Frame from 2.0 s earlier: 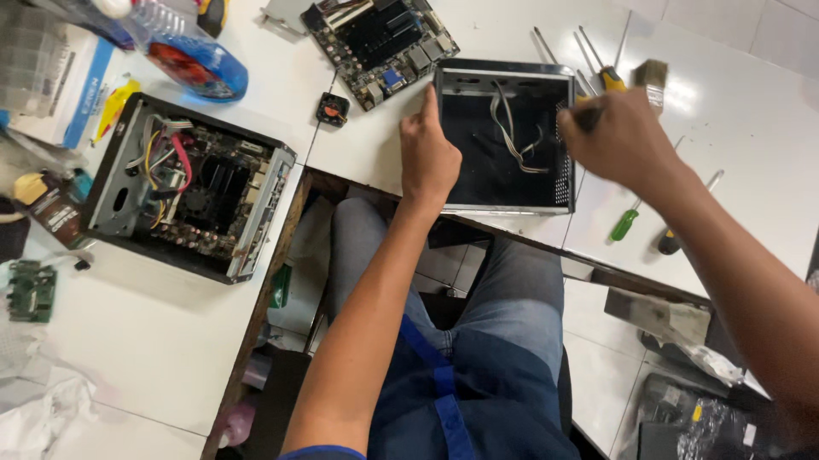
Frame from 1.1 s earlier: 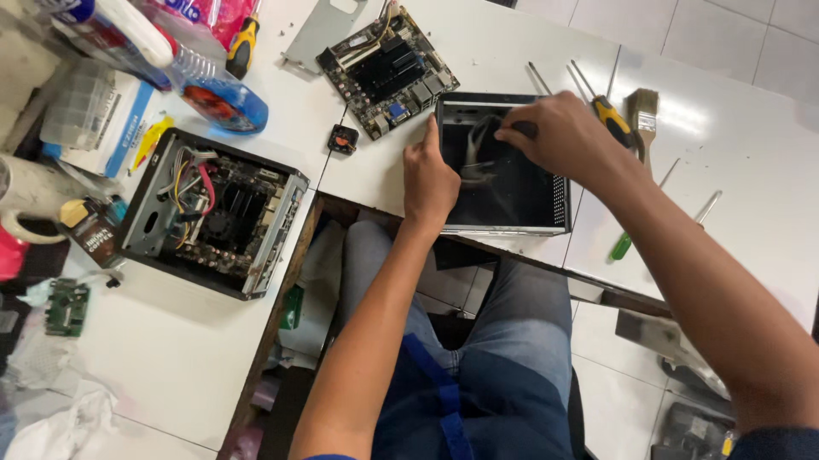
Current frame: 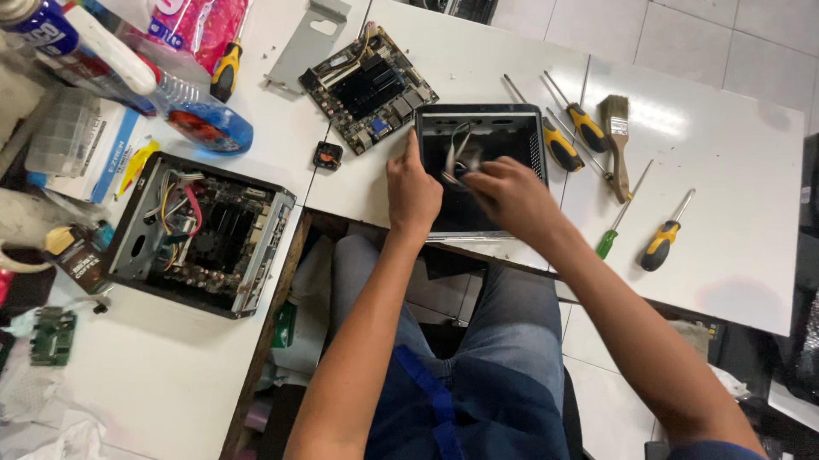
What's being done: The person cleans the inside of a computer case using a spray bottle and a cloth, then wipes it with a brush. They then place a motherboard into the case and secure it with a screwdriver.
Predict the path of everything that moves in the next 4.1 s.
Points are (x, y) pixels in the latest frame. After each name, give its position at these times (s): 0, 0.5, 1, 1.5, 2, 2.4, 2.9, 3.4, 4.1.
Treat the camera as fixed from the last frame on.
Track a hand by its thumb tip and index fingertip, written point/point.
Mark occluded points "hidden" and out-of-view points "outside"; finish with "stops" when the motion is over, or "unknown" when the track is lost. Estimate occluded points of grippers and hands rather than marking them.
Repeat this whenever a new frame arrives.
black-handled paintbrush: (473, 176) (446, 177) (472, 175) (526, 149) (535, 156) (489, 192) (485, 189) (559, 173) (534, 138)
right hand: (469, 190)/(463, 185) (438, 184)/(433, 174) (467, 179)/(462, 171) (508, 150)/(515, 153) (525, 156)/(525, 172) (489, 183)/(483, 194) (474, 183)/(469, 195) (541, 171)/(546, 189) (531, 132)/(554, 162)

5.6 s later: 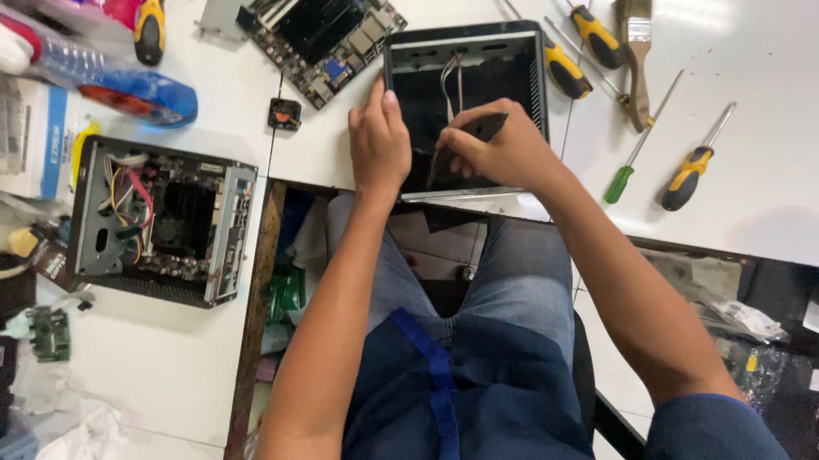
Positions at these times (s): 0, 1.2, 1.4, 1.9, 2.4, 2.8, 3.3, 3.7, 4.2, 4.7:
black-handled paintbrush: (461, 138) (475, 111) (473, 144) (471, 83) (473, 134) (461, 112) (436, 103) (494, 99) (519, 99) (528, 82)
left hand: (387, 94)/(382, 72) (382, 91)/(384, 72) (382, 89)/(385, 71) (380, 87)/(378, 70) (410, 102)/(384, 67) (402, 112)/(384, 66) (399, 120)/(382, 69) stops
right hand: (440, 129)/(438, 148) (476, 97)/(461, 113) (468, 122)/(460, 144) (459, 76)/(452, 89) (462, 143)/(458, 116) (448, 107)/(455, 111) (429, 99)/(433, 109) (481, 90)/(483, 101) (508, 93)/(513, 99) (516, 72)/(519, 72)

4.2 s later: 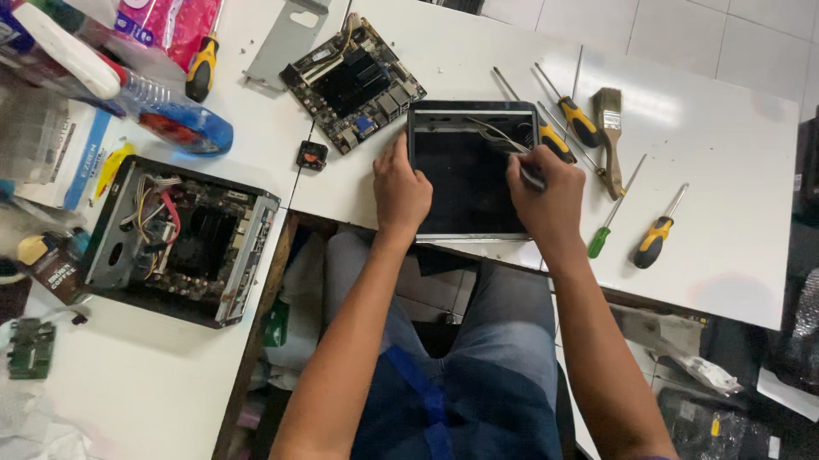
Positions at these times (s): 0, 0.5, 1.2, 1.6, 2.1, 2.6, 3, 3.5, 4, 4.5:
black-handled paintbrush: (522, 166) (530, 154) (535, 148) (526, 138) (530, 123) (538, 129) (531, 160) (547, 183) (464, 196) (485, 162)
left hand: (411, 172)/(403, 132) (412, 173)/(403, 132) (412, 171)/(403, 131) (411, 171)/(400, 133) (410, 169)/(402, 130) (412, 169)/(404, 131) (414, 168)/(403, 130) (413, 168)/(400, 130) (423, 154)/(403, 131) (415, 145)/(405, 131)
right hand: (513, 160)/(517, 166) (521, 145)/(523, 145) (528, 135)/(529, 147) (514, 132)/(518, 139) (507, 122)/(512, 135) (523, 118)/(537, 151) (523, 145)/(538, 178) (545, 168)/(535, 195) (458, 186)/(456, 211) (484, 149)/(486, 170)

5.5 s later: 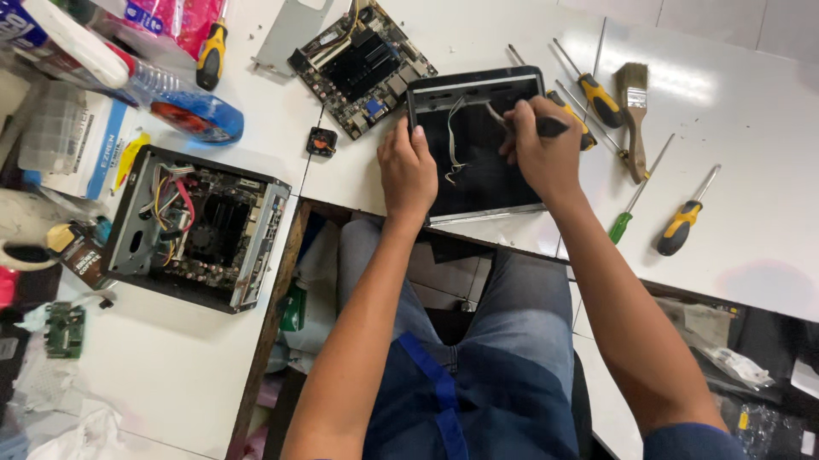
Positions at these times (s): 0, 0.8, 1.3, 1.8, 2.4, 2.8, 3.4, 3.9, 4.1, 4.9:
black-handled paintbrush: (527, 124) (440, 150) (493, 134) (456, 148) (446, 157) (531, 146) (523, 136) (533, 137) (510, 138) (603, 162)
right hand: (521, 102)/(506, 120) (433, 151)/(431, 140) (483, 142)/(483, 129) (446, 154)/(444, 151) (441, 148)/(433, 144) (522, 138)/(519, 143) (517, 135)/(513, 148) (526, 130)/(523, 148) (498, 133)/(496, 141) (633, 169)/(629, 163)

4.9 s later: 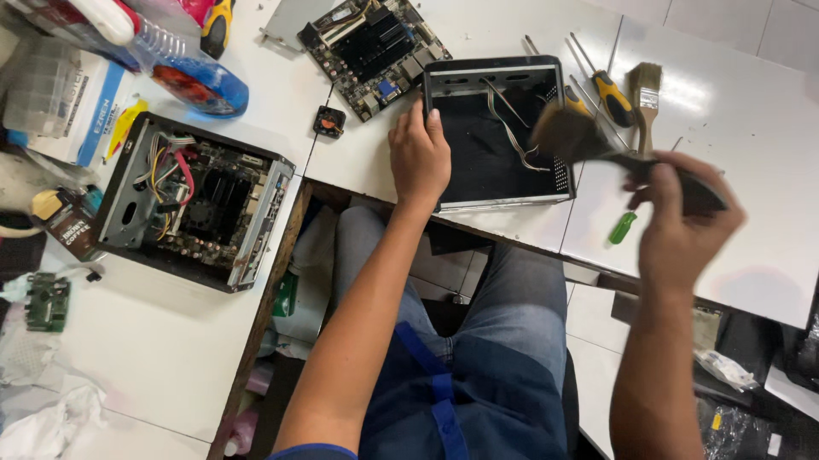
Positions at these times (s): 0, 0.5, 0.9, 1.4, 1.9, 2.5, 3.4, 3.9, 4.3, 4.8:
empty black computer case with loose wires: (498, 133) (498, 134) (497, 134) (496, 134) (496, 136) (492, 137) (486, 138) (497, 143) (497, 144) (492, 154)
black-handled paintbrush: (621, 157) (546, 173) (514, 114) (532, 95) (537, 101) (550, 121) (555, 139) (648, 153) (605, 200) (589, 192)
left hand: (433, 112)/(426, 98) (433, 112)/(426, 98) (426, 112)/(420, 99) (428, 111)/(426, 98) (428, 112)/(424, 96) (429, 110)/(430, 100) (422, 109)/(421, 100) (433, 106)/(424, 96) (447, 130)/(430, 96) (439, 140)/(425, 100)
right hand: (652, 165)/(648, 159) (554, 178)/(555, 177) (504, 98)/(495, 112) (509, 90)/(498, 109) (512, 94)/(504, 113) (517, 110)/(507, 124) (513, 124)/(508, 140) (653, 169)/(659, 152) (617, 216)/(626, 198) (580, 209)/(601, 190)

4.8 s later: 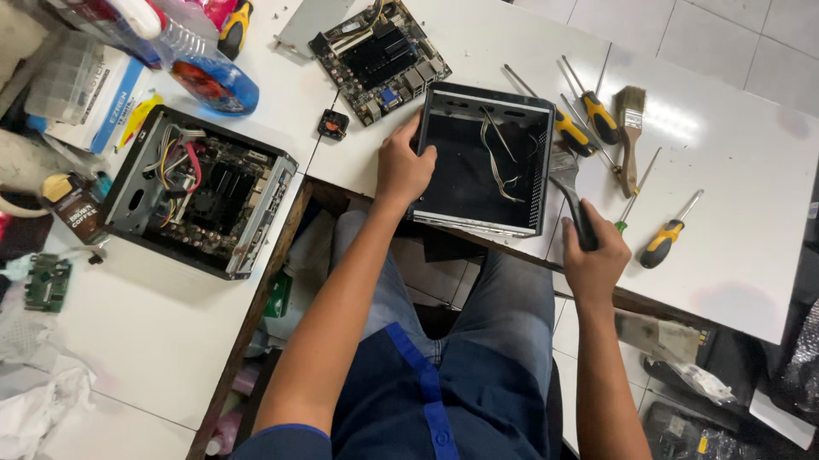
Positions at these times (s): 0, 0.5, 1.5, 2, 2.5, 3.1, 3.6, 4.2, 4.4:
right hand: (565, 217)/(585, 199) (563, 226)/(580, 206) (524, 157)/(540, 119) (524, 168)/(524, 142) (515, 161)/(519, 150) (502, 170)/(517, 161) (494, 190)/(506, 181) (489, 151)/(508, 132) (502, 145)/(515, 140)

